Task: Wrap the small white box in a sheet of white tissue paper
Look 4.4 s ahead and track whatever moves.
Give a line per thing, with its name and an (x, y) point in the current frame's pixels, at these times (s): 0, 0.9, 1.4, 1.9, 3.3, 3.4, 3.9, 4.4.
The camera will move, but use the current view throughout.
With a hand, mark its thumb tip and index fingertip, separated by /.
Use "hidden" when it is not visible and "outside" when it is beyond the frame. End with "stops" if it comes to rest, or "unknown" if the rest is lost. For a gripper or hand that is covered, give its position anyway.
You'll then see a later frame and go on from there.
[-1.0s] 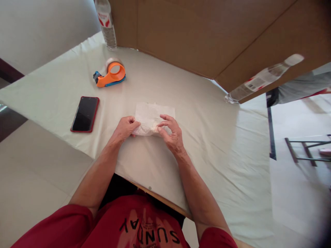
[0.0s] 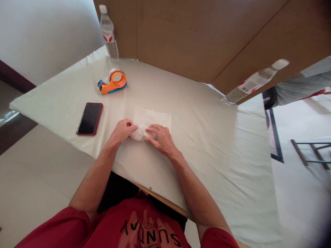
white tissue paper sheet: (151, 122) (158, 123) (159, 120) (160, 126) (159, 121) stops
left hand: (138, 126)/(133, 127) (145, 133)/(152, 136) (150, 133)/(155, 128) (150, 133)/(155, 126) (153, 133)/(155, 132) (153, 133)/(155, 132) (154, 134)/(157, 132) (153, 135)/(156, 130)
right hand: (146, 137)/(144, 131) (150, 138)/(150, 123) (158, 139)/(155, 123) (170, 137)/(171, 135) (162, 131)/(166, 123) (160, 131)/(165, 122) (158, 134)/(161, 123) (160, 139)/(156, 123)

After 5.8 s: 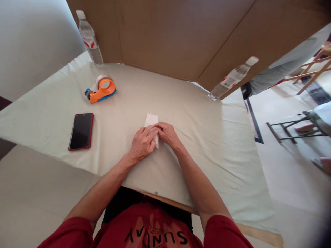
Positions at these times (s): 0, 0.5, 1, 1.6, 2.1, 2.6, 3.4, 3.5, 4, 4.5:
white tissue paper sheet: (152, 124) (152, 125) (151, 124) (154, 126) (153, 133) (151, 141) (153, 143) (154, 143) (154, 140) (154, 143)
left hand: (151, 139)/(159, 130) (151, 138)/(157, 133) (152, 138)/(158, 133) (151, 138)/(156, 133) (150, 136)/(149, 132) (150, 140)/(149, 137) (153, 143)/(152, 137) (154, 143)/(151, 139) (155, 142)/(153, 134) (155, 142)/(154, 132)
right hand: (155, 129)/(151, 128) (155, 121)/(157, 119) (153, 120)/(158, 122) (156, 121)/(158, 120) (155, 133)/(157, 133) (153, 146)/(153, 142) (158, 135)/(155, 135) (159, 135)/(155, 135) (155, 143)/(155, 129) (156, 143)/(157, 128)

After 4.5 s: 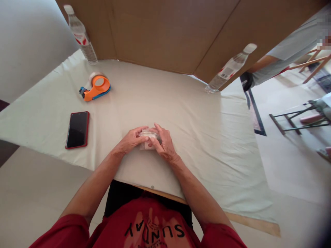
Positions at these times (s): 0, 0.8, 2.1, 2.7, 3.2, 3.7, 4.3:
left hand: (150, 138)/(150, 128) (152, 142)/(152, 129) (152, 138)/(152, 136) (151, 138)/(151, 137) (150, 135)/(150, 136) (148, 137)/(147, 133) (148, 138)/(148, 131)
right hand: (151, 138)/(152, 123) (152, 130)/(152, 131) (152, 131)/(153, 134) (151, 134)/(152, 140) (151, 139)/(150, 139) (150, 138)/(148, 137) (149, 139)/(148, 140)

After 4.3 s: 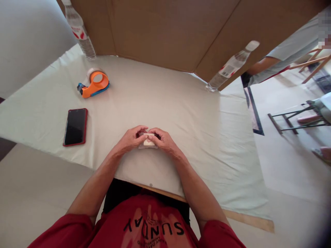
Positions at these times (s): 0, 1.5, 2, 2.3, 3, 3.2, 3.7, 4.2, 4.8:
left hand: (147, 136)/(148, 129) (147, 131)/(146, 125) (147, 135)/(145, 124) (147, 135)/(146, 124) (148, 141)/(149, 125) stops
right hand: (148, 137)/(147, 138) (148, 144)/(148, 133) (146, 143)/(147, 132) (146, 143)/(146, 132) (156, 133)/(154, 131) (156, 136)/(154, 133) (150, 137)/(146, 138) (153, 135)/(150, 136) (152, 134)/(148, 136)

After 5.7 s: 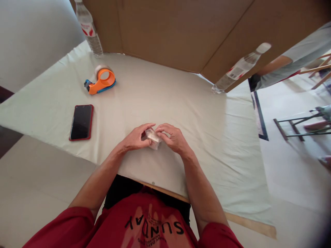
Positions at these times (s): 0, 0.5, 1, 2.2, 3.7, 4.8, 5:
white tissue paper sheet: (153, 138) (152, 139) (152, 138) (153, 132) (156, 133) (152, 127) (152, 127)
left hand: (150, 142)/(155, 126) (151, 141)/(155, 126) (152, 141)/(155, 125) (152, 137)/(151, 116) (150, 131)/(153, 122) (143, 124)/(140, 124) (142, 124)/(140, 124)
right hand: (158, 133)/(154, 134) (156, 133)/(154, 136) (158, 132)/(156, 135) (155, 120)/(155, 123) (162, 123)/(161, 129) (160, 128)/(162, 126) (167, 125)/(166, 128)

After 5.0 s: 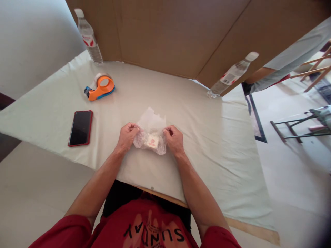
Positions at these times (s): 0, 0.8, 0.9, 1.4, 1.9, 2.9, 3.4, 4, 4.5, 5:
small white box with red logo: (152, 142) (152, 134) (152, 134) (152, 134) (152, 134) (186, 133) (189, 130) (189, 130) (189, 130) (185, 130)
left hand: (140, 128)/(138, 128) (137, 128)/(139, 122) (140, 130)/(141, 124) (135, 128)/(138, 124) (142, 133)/(144, 134) (145, 146)/(151, 134) (146, 145)/(150, 134) (146, 146)/(149, 135) (147, 146)/(151, 135) (147, 150)/(151, 136)
right hand: (165, 130)/(164, 132) (161, 129)/(158, 123) (161, 128)/(158, 124) (160, 147)/(156, 149) (160, 136)/(160, 134) (180, 133)/(181, 126) (168, 129)/(163, 126) (162, 139)/(161, 133) (164, 138)/(164, 132) (181, 132)/(181, 124)

